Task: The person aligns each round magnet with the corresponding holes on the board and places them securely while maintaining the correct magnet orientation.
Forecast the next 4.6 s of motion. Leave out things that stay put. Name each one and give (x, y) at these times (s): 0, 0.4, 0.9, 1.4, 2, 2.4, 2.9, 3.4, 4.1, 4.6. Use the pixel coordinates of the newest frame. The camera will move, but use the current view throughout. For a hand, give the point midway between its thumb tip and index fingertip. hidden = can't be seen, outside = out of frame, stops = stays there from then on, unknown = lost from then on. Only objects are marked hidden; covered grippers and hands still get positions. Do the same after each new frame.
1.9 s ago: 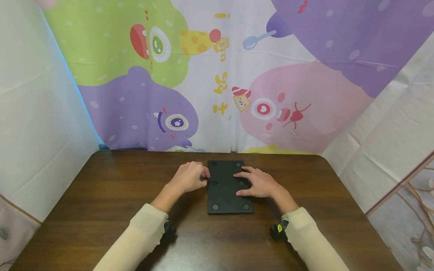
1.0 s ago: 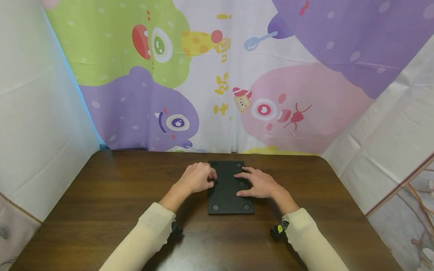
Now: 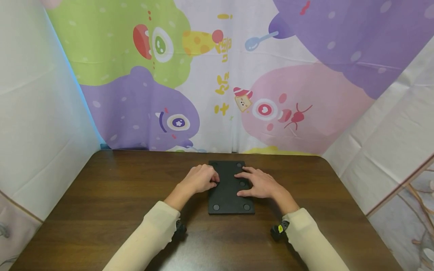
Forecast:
left hand: (216, 181) (216, 182) (215, 182) (214, 177) (209, 171) (206, 166) (202, 163) (197, 162) (193, 165) (194, 166)

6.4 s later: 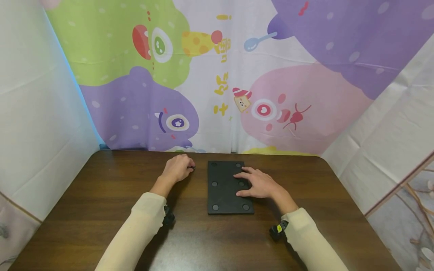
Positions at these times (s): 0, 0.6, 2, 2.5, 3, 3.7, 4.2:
small round dark magnet: (193, 167) (194, 165) (206, 162) (211, 162) (213, 163) (214, 164) hidden
left hand: (193, 167) (194, 163) (206, 161) (210, 160) (213, 161) stops

